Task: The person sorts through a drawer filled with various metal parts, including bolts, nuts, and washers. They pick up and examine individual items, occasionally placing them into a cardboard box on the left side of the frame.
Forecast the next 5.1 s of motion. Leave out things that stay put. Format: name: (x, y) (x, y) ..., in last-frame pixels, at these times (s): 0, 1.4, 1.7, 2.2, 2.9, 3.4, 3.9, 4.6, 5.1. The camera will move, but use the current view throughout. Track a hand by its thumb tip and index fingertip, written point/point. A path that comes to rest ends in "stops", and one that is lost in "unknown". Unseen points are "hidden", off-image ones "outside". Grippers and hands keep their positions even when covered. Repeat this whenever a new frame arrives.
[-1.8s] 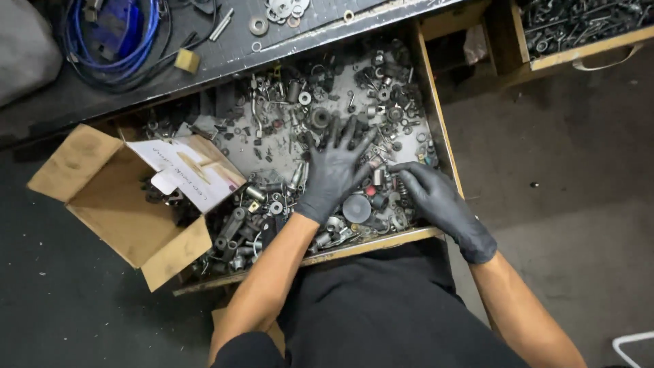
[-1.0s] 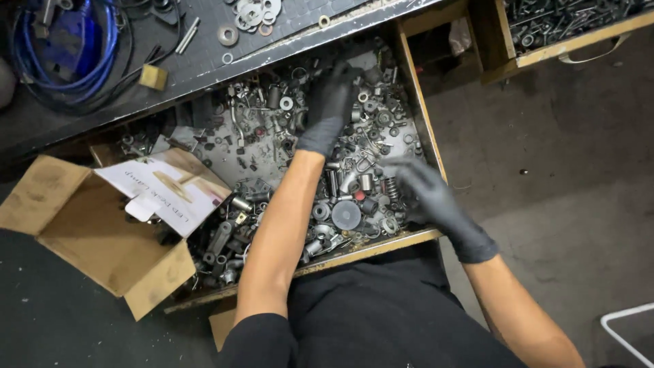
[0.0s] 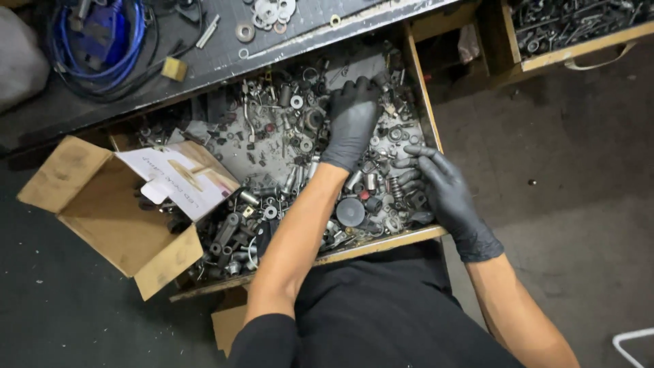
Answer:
small dark metal nut: hidden (377, 196) (372, 199) (367, 198) (363, 195) hidden hidden hidden hidden
left hand: (377, 109)/(376, 90) (379, 201)/(376, 189) (373, 202)/(368, 195) (364, 199)/(362, 190) (359, 197)/(358, 190) (358, 197)/(355, 184) (363, 191)/(344, 151) (365, 223)/(359, 192) (350, 161)/(347, 139)
right hand: (423, 158)/(407, 149) (382, 185)/(379, 197) (373, 186)/(368, 192) (373, 191)/(368, 201) (368, 193)/(365, 179) (382, 166)/(389, 138) (410, 154)/(404, 184) (434, 151)/(428, 184) (469, 148)/(449, 182)

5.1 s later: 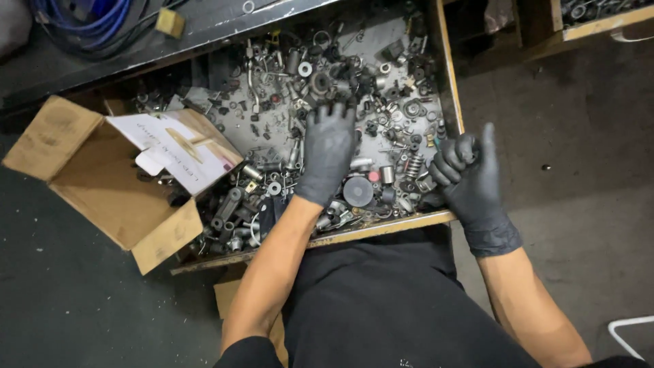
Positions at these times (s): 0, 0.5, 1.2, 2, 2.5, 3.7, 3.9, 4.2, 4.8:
small dark metal nut: hidden hidden hidden hidden (484, 162) (448, 152) (443, 151) (430, 144) (424, 147)
left hand: (359, 137)/(358, 113) (389, 199)/(382, 162) (412, 159)/(402, 118) (390, 53)/(385, 43) (411, 43)/(400, 26) (374, 122)/(364, 84) (378, 140)/(377, 99) (358, 86)/(332, 48) (395, 172)/(397, 141)
right hand: (494, 127)/(468, 164) (540, 143)/(495, 174) (540, 144)/(495, 177) (520, 135)/(485, 182) (510, 132)/(479, 180) (487, 130)/(461, 172) (461, 128)/(431, 136) (457, 120)/(412, 118) (430, 142)/(409, 121)

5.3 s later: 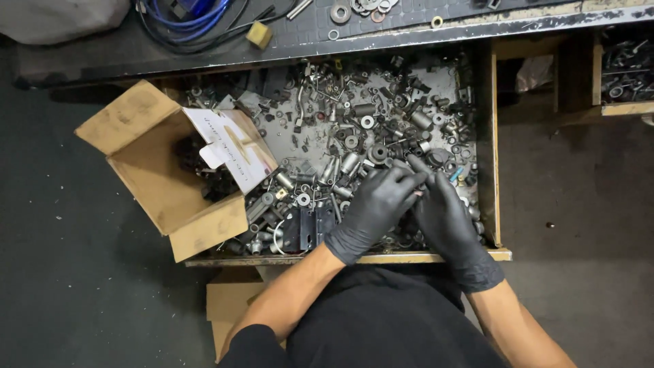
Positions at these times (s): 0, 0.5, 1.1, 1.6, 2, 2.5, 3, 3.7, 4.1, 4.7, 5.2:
round metal threading die: hidden hidden hidden hidden hidden hidden hidden hidden (373, 131) (394, 190) (403, 193)
left hand: (419, 196)/(423, 179) (422, 194)/(428, 178) (444, 170)/(447, 156) outside (401, 52)/(403, 48) (315, 137)/(307, 121) (370, 172)/(364, 159) (378, 133)/(381, 128) (373, 134)/(376, 123) (395, 185)/(399, 175) (400, 193)/(401, 184)
right hand: (438, 171)/(409, 155) (428, 177)/(415, 172) (467, 159)/(436, 161) (474, 175)/(458, 169) (479, 170)/(456, 158) (463, 166)/(449, 153) (430, 161)/(395, 154) (465, 164)/(443, 182) (438, 173)/(428, 162) (397, 195)/(391, 195) (413, 190)/(401, 188)

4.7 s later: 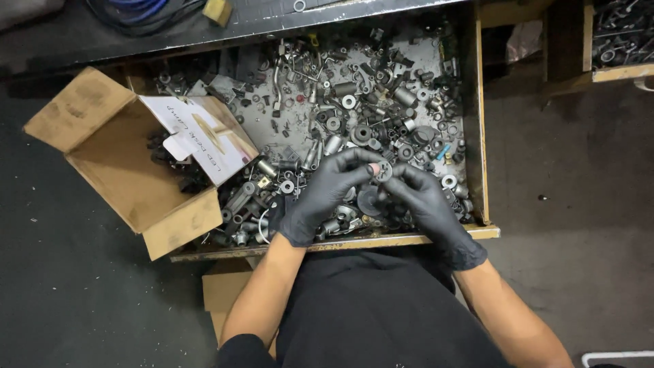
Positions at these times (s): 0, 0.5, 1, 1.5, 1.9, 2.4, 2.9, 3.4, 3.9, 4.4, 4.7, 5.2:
round metal threading die: (381, 172) (390, 174) (409, 183) (427, 192) (425, 190) (421, 187) (422, 187) (421, 181) (418, 175) (425, 179) (424, 180) (420, 167)
left hand: (381, 166)/(385, 156) (386, 175)/(387, 165) (394, 142)/(395, 132) (389, 125)/(390, 119) (384, 90)/(376, 81) (361, 131)/(351, 83) (359, 96)/(368, 78) (368, 93)/(365, 86) (393, 136)/(391, 122) (371, 107)/(383, 84) (377, 101)/(374, 92) (375, 104)/(373, 95)
right hand: (384, 177)/(379, 177) (401, 171)/(389, 169) (424, 152)/(416, 176) (431, 154)/(422, 180) (427, 154)/(416, 177) (424, 151)/(410, 172) (423, 150)/(409, 172) (424, 150)/(410, 167) (424, 144)/(410, 166) (429, 144)/(419, 173) (427, 145)/(417, 175) (436, 143)/(411, 154)

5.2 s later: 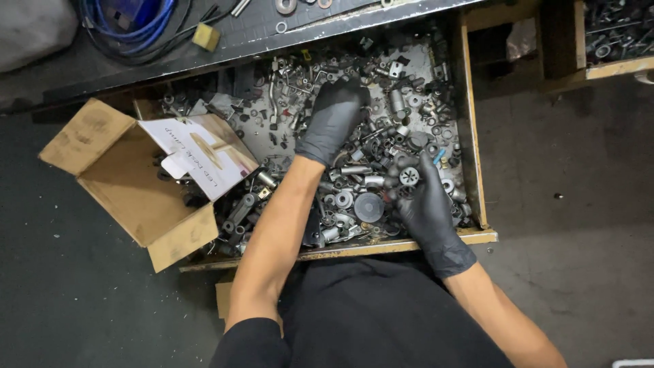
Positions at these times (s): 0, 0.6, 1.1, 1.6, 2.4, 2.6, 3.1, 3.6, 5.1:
left hand: (367, 114)/(365, 106) (352, 135)/(351, 120) (341, 124)/(341, 112) (341, 120)/(343, 115) (329, 124)/(338, 95) (339, 134)/(339, 118) (376, 128)/(374, 121) (539, 186)/(556, 176) (418, 126)/(424, 109)
right hand: (424, 153)/(400, 164) (414, 156)/(399, 175) (413, 158)/(396, 177) (411, 158)/(395, 177) (412, 159)/(394, 177) (407, 157)/(390, 176) (409, 159)/(392, 178) (417, 158)/(397, 176) (436, 158)/(420, 175)

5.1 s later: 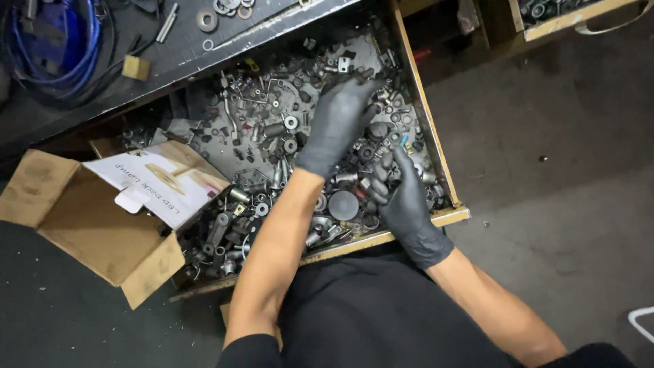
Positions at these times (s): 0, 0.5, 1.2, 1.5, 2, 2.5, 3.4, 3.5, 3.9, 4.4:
left hand: (378, 114)/(379, 96) (334, 77)/(336, 79) (274, 78)/(283, 75) (316, 127)/(312, 126) (329, 147)/(323, 140) (335, 177)/(333, 145) (331, 114)/(348, 96) (329, 117)/(343, 103) (335, 94)/(335, 93) (348, 133)/(348, 124)
right hand: (397, 143)/(384, 162) (387, 148)/(379, 168) (382, 147)/(374, 167) (380, 146)/(369, 165) (383, 144)/(365, 159) (377, 145)/(366, 168) (385, 145)/(374, 165) (386, 146)/(371, 163) (391, 145)/(370, 159) (381, 141)/(363, 155)

